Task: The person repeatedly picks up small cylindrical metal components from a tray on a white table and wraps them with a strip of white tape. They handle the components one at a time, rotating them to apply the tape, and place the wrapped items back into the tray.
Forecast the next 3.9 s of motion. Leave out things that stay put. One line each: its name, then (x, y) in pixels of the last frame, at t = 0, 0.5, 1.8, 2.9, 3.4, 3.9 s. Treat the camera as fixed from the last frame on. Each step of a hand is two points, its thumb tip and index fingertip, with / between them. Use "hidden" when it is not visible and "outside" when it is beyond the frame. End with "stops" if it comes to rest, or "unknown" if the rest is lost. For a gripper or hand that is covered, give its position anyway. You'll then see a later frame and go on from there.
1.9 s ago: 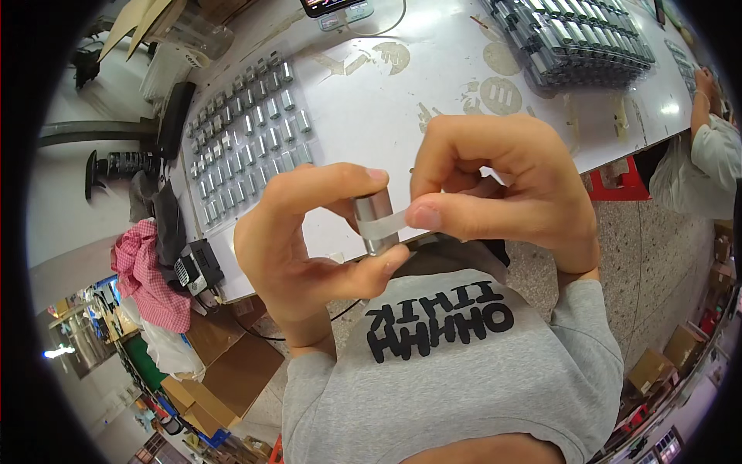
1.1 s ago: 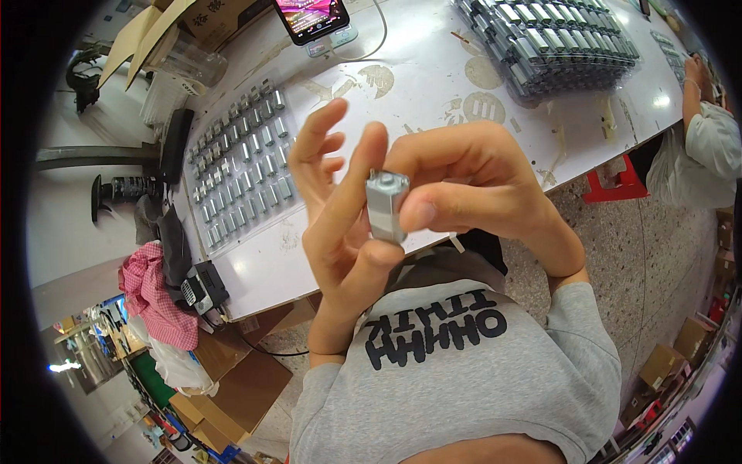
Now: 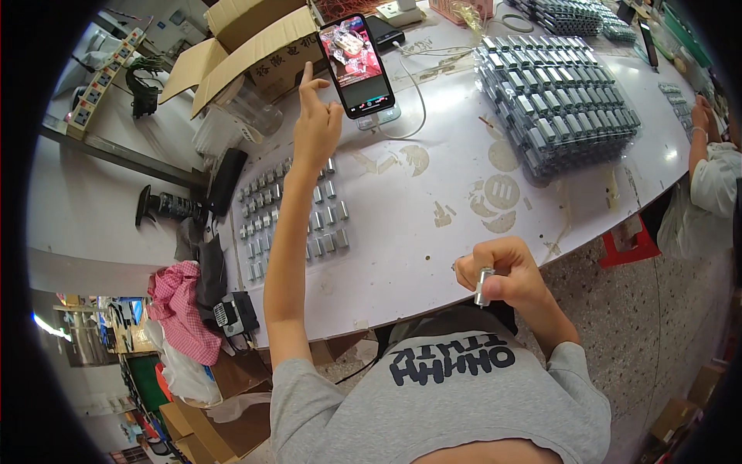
small silver metal motor: (483, 287) (468, 266) (449, 285) (410, 299) (397, 294) (402, 298)
right hand: (479, 288)/(493, 287) (466, 257)/(474, 269) (446, 279)/(465, 287) (435, 301)/(435, 302) (422, 296)/(431, 295) (413, 304)/(420, 298)

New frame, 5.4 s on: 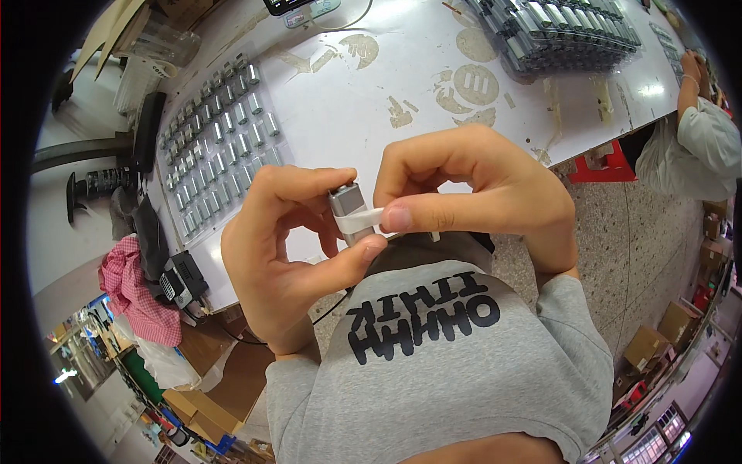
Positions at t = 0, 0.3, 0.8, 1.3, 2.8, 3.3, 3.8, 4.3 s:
small silver metal motor: (352, 215) (347, 212) (359, 216) (388, 179) (189, 163) (199, 143) stops
roll of white tape: (436, 235) (442, 241) hidden hidden (398, 246) (395, 243) (440, 253) (537, 220)
left hand: (381, 236)/(340, 175) (369, 233)/(334, 176) (395, 264)/(338, 166) (374, 219)/(350, 122) (208, 164)/(198, 154) (213, 150)/(204, 153) (203, 148)/(198, 148) (209, 142)/(206, 136)
right hand: (392, 226)/(396, 217) (395, 220)/(405, 212) (386, 225)/(393, 225) (397, 203)/(414, 201) (450, 239)/(449, 232) (525, 367)/(507, 354) (650, 321)/(651, 311) unknown

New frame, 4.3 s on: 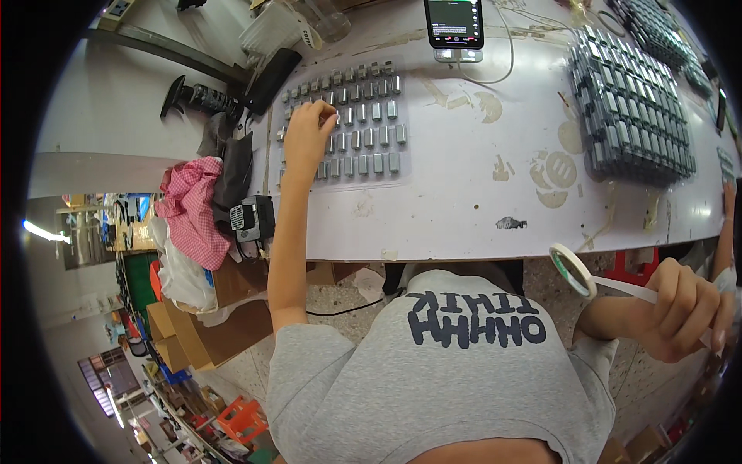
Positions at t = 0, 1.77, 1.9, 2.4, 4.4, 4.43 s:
small silver metal motor: hidden (436, 165) (443, 180) (452, 193) stops
roll of white tape: (573, 271) (496, 208) (495, 203) hidden (524, 193) (525, 193)
left hand: (333, 119)/(332, 113) (448, 194)/(431, 124) (450, 216)/(436, 141) (456, 235)/(449, 148) (456, 223)/(460, 155) (457, 224)/(461, 155)
right hand: (694, 361)/(706, 350) (467, 176)/(468, 176) (465, 188)/(472, 191) (463, 203)/(486, 200) (498, 191)/(496, 189) (498, 192)/(498, 189)

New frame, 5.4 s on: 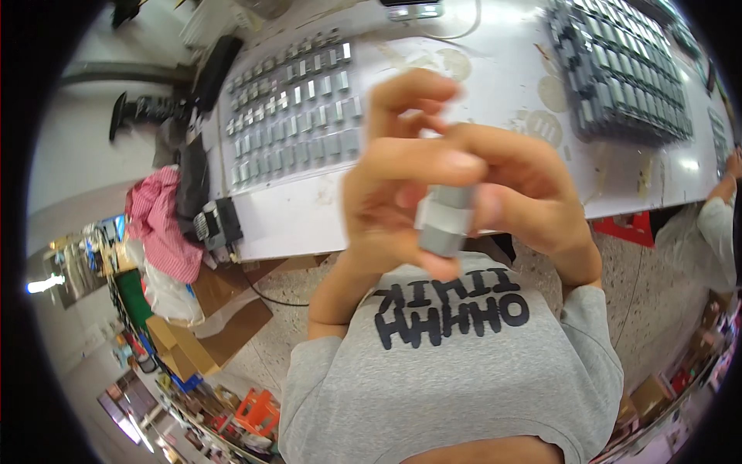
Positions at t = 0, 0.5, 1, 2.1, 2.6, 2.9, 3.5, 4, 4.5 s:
small silver metal motor: (445, 217) (449, 188) (394, 220) (434, 278) (446, 222) (429, 223) (417, 243) (397, 250) (407, 204)
roll of white tape: (472, 204) (457, 212) (443, 192) (436, 209) (452, 226) (462, 237) (498, 221) (475, 236) (492, 229)
left hand: (451, 296)/(452, 159) (437, 220)/(431, 151) (400, 238)/(379, 204) (440, 304)/(421, 251) (449, 253)/(429, 196) (435, 238)/(418, 192) (445, 273)/(409, 213) (392, 326)/(382, 189) (392, 245)/(390, 153)
right hand: (477, 206)/(434, 200) (439, 194)/(457, 185) (396, 222)/(407, 212) (434, 282)/(419, 258) (438, 236)/(453, 227) (451, 213)/(448, 221) (448, 246)/(460, 244) (429, 260)/(434, 255) (433, 229)/(439, 222)

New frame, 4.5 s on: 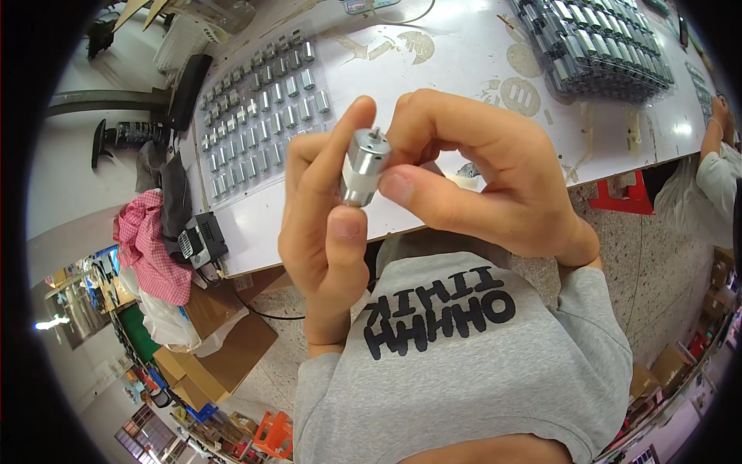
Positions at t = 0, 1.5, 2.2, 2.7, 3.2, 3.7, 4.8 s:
small silver metal motor: (364, 167) (298, 131) (232, 95) hidden hidden hidden hidden
roll of white tape: (466, 181) (375, 179) (433, 146) (450, 130) (434, 126) (433, 127) (446, 126)
left hand: (350, 212)/(342, 119) (299, 146)/(299, 105) (237, 87)/(236, 85) (251, 85)/(240, 80) (247, 96)/(239, 90) (241, 97)/(237, 88) (258, 82)/(254, 74)
right hand: (396, 191)/(402, 182) (529, 95)/(486, 111) (447, 88)/(413, 46) (485, 67)/(468, 55) (463, 69)/(448, 66) (459, 78)/(443, 78) (447, 70)/(437, 72)

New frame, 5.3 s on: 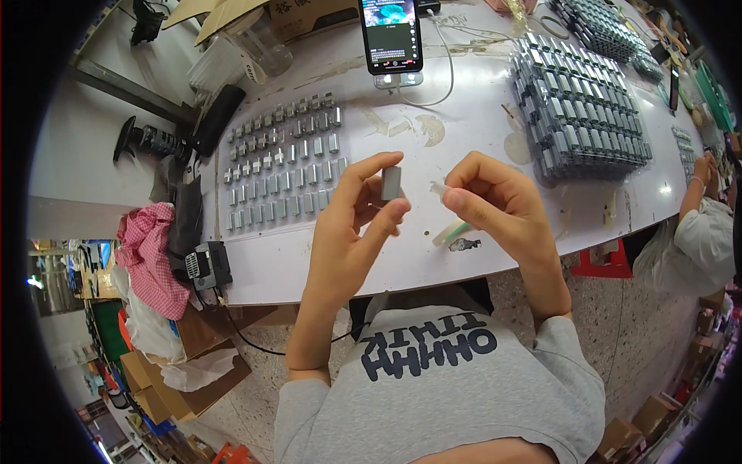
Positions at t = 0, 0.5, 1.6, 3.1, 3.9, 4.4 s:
small silver metal motor: (391, 183) (412, 243) (401, 253) (429, 217) (414, 234) (408, 234)
roll of white tape: (456, 231) (438, 267) hidden (440, 248) (429, 215) (429, 208)
left hand: (406, 203)/(397, 162) (432, 267)/(403, 202) (430, 277)/(379, 217) (442, 256)/(423, 181) (417, 255)/(412, 206) (404, 237)/(403, 203)
right hand: (453, 199)/(449, 198) (438, 253)/(443, 243) (416, 267)/(433, 258) (444, 219)/(430, 221) (445, 243)/(445, 242) (438, 245)/(454, 238)

